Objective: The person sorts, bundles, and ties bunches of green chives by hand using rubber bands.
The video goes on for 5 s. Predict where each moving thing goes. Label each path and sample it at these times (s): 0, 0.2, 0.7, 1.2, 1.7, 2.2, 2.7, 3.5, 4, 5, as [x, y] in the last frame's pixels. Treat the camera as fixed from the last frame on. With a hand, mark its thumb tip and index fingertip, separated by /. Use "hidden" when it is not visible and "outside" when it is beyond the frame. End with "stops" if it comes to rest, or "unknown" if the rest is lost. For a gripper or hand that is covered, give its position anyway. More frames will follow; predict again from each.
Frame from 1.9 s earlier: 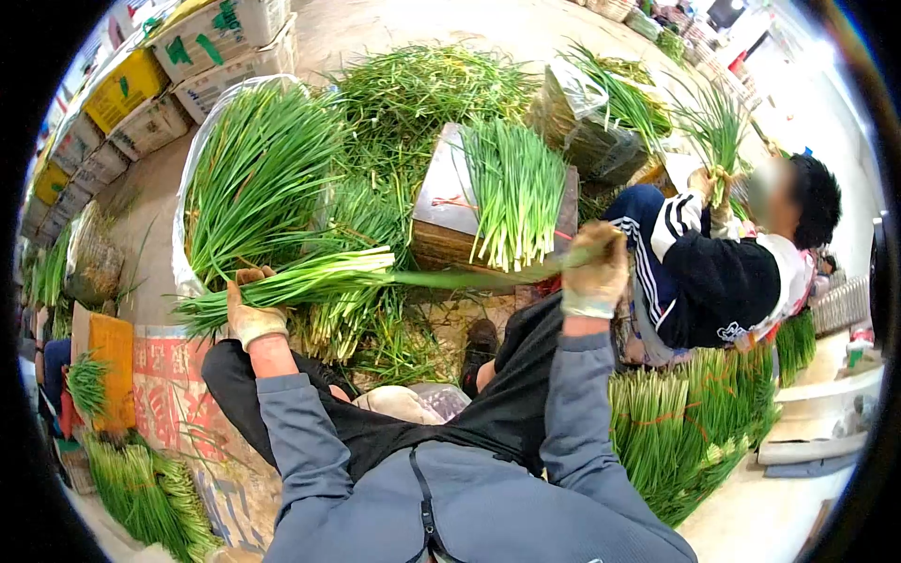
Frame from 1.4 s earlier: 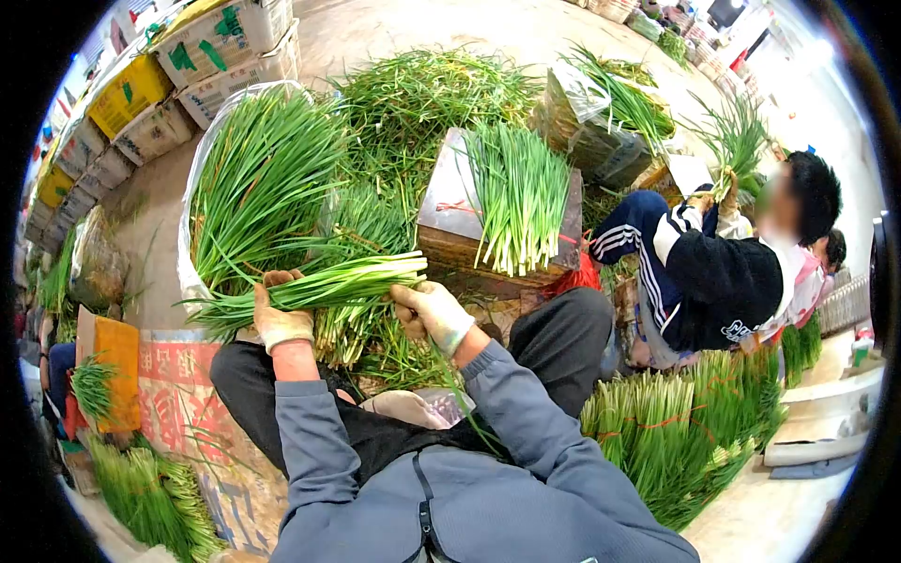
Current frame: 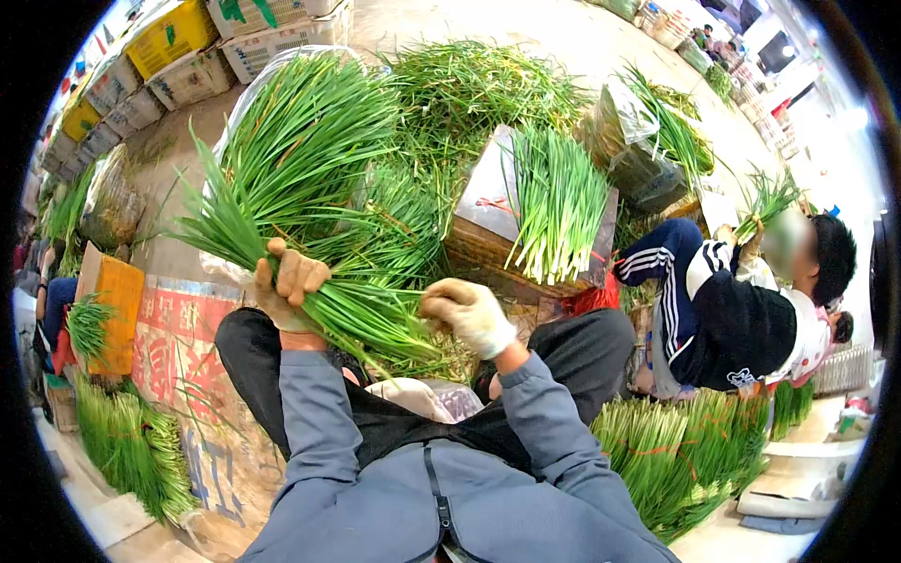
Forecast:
handful of green chives: [303, 284] [283, 287] [282, 293] [284, 296] [287, 293] [296, 289] [295, 287] [282, 288] [430, 197] [564, 199]
left hand: [263, 263]/[277, 244] [238, 266]/[246, 246] [248, 273]/[261, 265] [253, 276]/[271, 260] [254, 267]/[268, 246] [261, 261]/[273, 239] [255, 262]/[266, 240] [237, 270]/[245, 245] [452, 192]/[459, 197] [558, 224]/[523, 224]
right hand: [428, 303]/[425, 303] [477, 327]/[478, 320] [428, 321]/[430, 316] [390, 311]/[391, 296] [406, 313]/[410, 275] [408, 312]/[408, 303] [422, 335]/[424, 320] [467, 338]/[474, 327] [456, 309]/[471, 267] [571, 230]/[593, 241]

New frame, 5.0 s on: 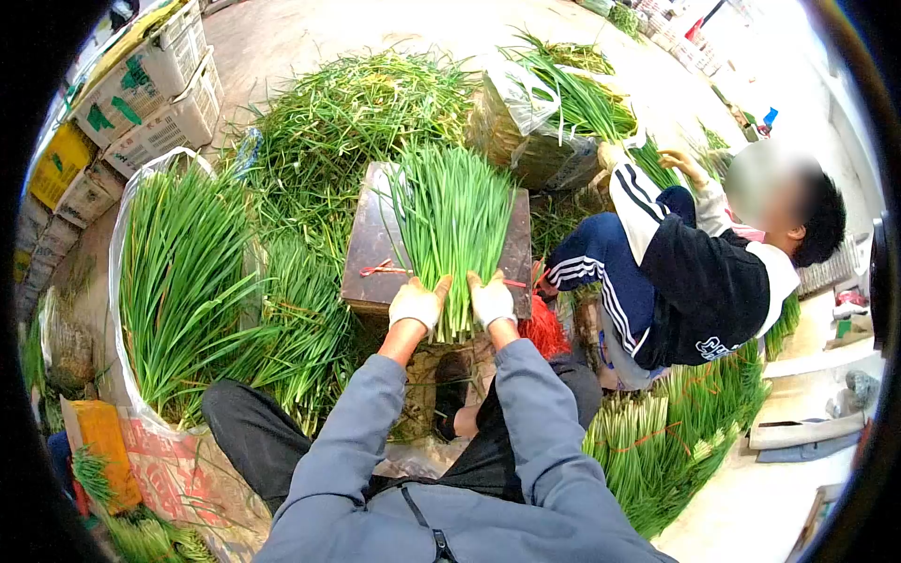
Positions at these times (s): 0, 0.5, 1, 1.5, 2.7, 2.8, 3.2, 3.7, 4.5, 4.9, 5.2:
single chive stalk: hidden hidden hidden hidden hidden hidden [399, 229] [368, 287] [338, 310] [277, 317] hidden
left hand: [448, 282]/[414, 286] [449, 297]/[441, 269] [446, 260]/[437, 253] [433, 262]/[421, 256] [441, 268]/[432, 247] [439, 266]/[428, 248] [426, 272]/[421, 267] [403, 316]/[399, 304] [353, 342]/[372, 348] [287, 309]/[297, 313] [428, 263]/[418, 252]
right hand: [470, 276]/[503, 273] [442, 271]/[490, 269] [459, 275]/[486, 273] [462, 275]/[489, 275] [451, 273]/[494, 269] [444, 275]/[495, 268] [444, 280]/[497, 270] [444, 281]/[497, 270] [375, 365]/[375, 364] [414, 428]/[415, 422] [407, 421]/[415, 402]

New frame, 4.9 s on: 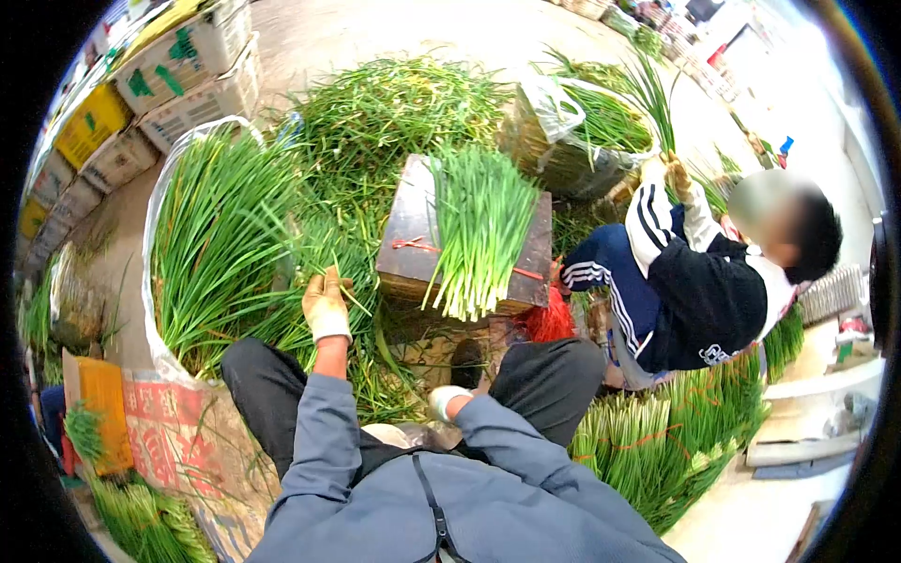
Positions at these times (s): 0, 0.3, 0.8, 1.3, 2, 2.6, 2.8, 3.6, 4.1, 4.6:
large bundle of trimmed chives: [479, 232] [479, 232] [483, 231] [489, 216] [493, 243] [481, 240] [481, 240] [486, 235] stops
red tie string: [415, 245] [415, 245] [415, 245] [415, 245] [492, 295] [496, 271] [498, 269] [460, 242] [441, 241] [448, 244]
left hand: [332, 267]/[339, 274] [462, 243]/[453, 234] [428, 256]/[422, 258] [504, 264]/[454, 225] [480, 288]/[450, 244] [412, 240]/[395, 243] [425, 235]/[424, 235] [446, 242]/[442, 244] [441, 248]/[438, 246] [445, 251]/[446, 247]
right hand: [431, 402]/[432, 398] [430, 387]/[438, 371] [510, 260]/[521, 270] [479, 272]/[479, 267] [509, 293]/[496, 298] [489, 270]/[490, 272] [488, 269]/[491, 271] [477, 256]/[481, 255] [446, 247]/[453, 255] [450, 245]/[455, 253]

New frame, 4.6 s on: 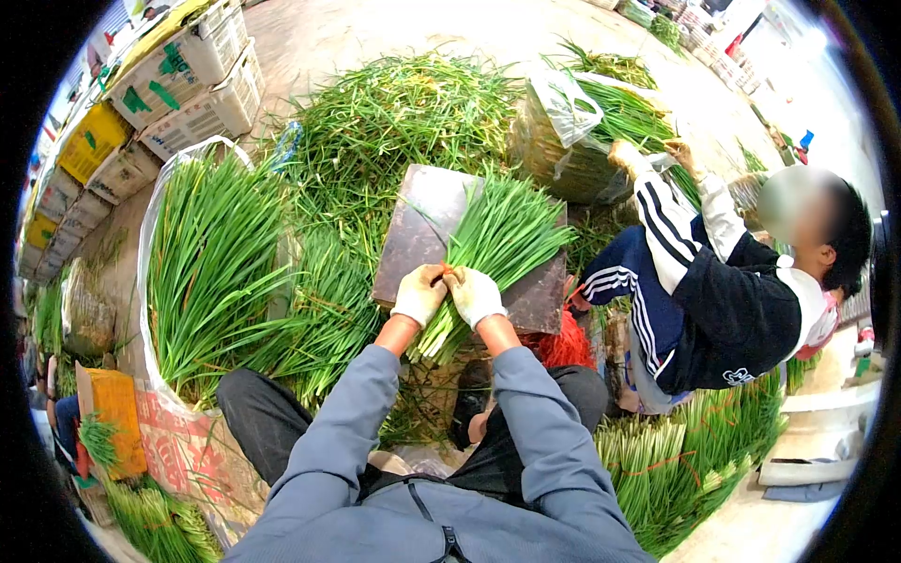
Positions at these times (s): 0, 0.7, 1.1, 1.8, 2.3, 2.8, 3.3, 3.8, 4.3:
large bundle of trimmed chives: [489, 256] [487, 244] [480, 248] [444, 260] [441, 258] [539, 242] [492, 219] [470, 244] [477, 250]
red tie string: [448, 270] [464, 272] [467, 260] [433, 284] [432, 296] [438, 279] stops
left hand: [443, 279]/[446, 273] [464, 267]/[466, 268] [460, 316]/[437, 271] [435, 292]/[450, 294] [445, 331]/[439, 293] [452, 296]/[445, 233] [446, 291]/[432, 263] [441, 318]/[408, 280] [430, 318]/[416, 271]
right hand: [447, 274]/[454, 281] [454, 284]/[458, 280] [458, 276]/[452, 283] [437, 307]/[436, 299] [437, 315]/[447, 296] [454, 297]/[459, 269] [455, 302]/[458, 275] [449, 314]/[450, 307] [467, 292]/[460, 299]

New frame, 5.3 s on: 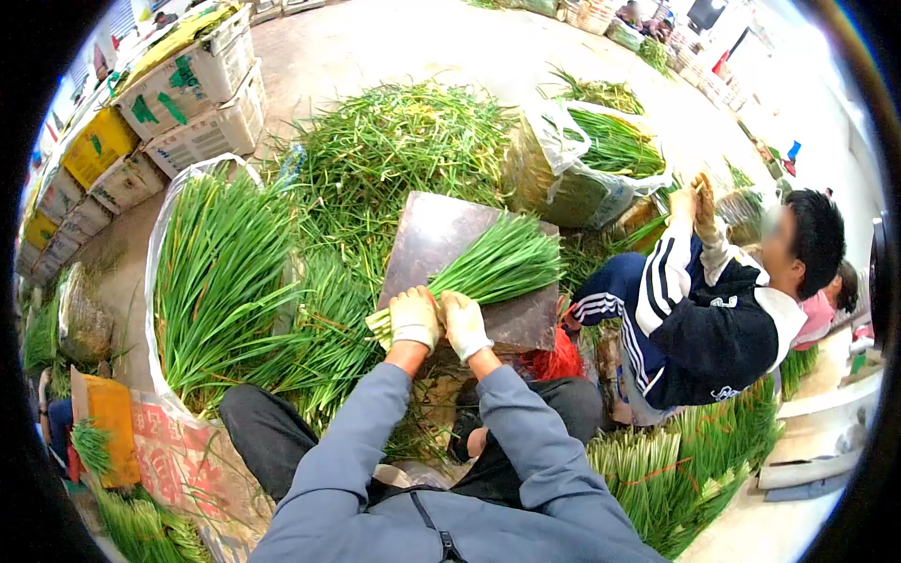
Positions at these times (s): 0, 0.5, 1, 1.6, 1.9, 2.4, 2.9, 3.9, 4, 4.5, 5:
large bundle of trimmed chives: [473, 276] [478, 286] [670, 541] outside outside hidden hidden hidden hidden hidden hidden
red tie string: [435, 303] [440, 314] [628, 519] outside outside hidden hidden hidden hidden hidden hidden
left hand: [432, 307]/[422, 295] [433, 320]/[432, 305] [612, 512]/[664, 445] [471, 351]/[484, 297] [463, 369]/[462, 313] [295, 363]/[294, 352] [279, 385]/[281, 382] [303, 408]/[287, 396] [314, 411]/[298, 397] [323, 399]/[318, 405] [322, 396]/[304, 398]
right hand: [444, 293]/[440, 308] [463, 352]/[474, 356] [634, 530]/[647, 508] outside [597, 558]/[612, 561] [577, 461]/[582, 442] [336, 414]/[341, 420] [329, 383]/[335, 392] [316, 386]/[326, 396] [334, 403]/[335, 406] [323, 405]/[326, 403]

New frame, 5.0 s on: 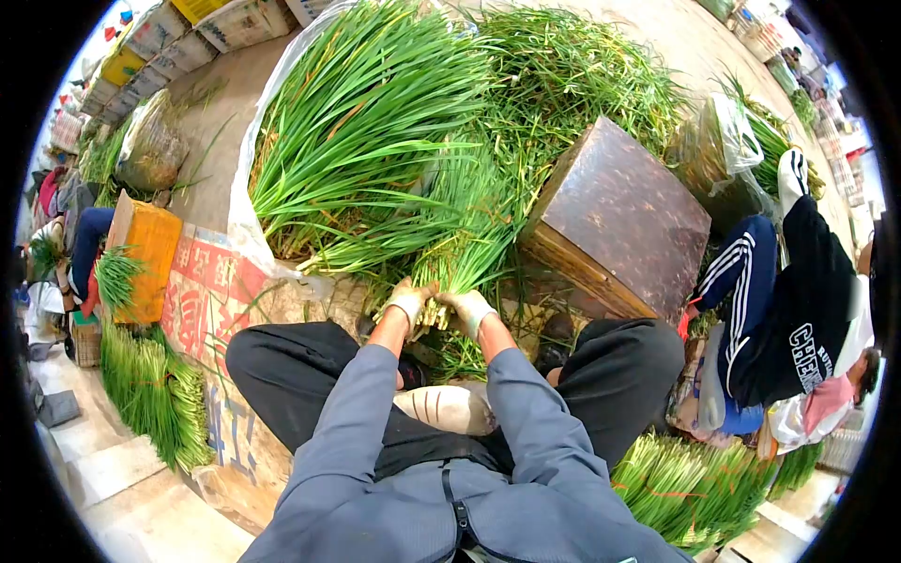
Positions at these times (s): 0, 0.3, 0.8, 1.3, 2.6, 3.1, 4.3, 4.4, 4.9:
handful of untrimmed chives: [465, 239] [470, 240] [478, 230] [647, 175] [481, 219] [399, 183] [370, 200] [397, 198] [388, 204]
left hand: [438, 283]/[406, 279] [425, 278]/[399, 272] [414, 287]/[405, 277] [413, 291]/[401, 278] [540, 265]/[548, 259] [434, 209]/[456, 146] [372, 206]/[396, 157] [406, 197]/[438, 153] [373, 155]/[388, 151]
right hand: [437, 293]/[438, 292] [453, 295]/[451, 296] [463, 294]/[460, 299] [656, 291]/[658, 251] [546, 360]/[585, 298] [522, 336]/[523, 332] [559, 313]/[576, 277] [529, 316]/[524, 258] [516, 339]/[511, 336]

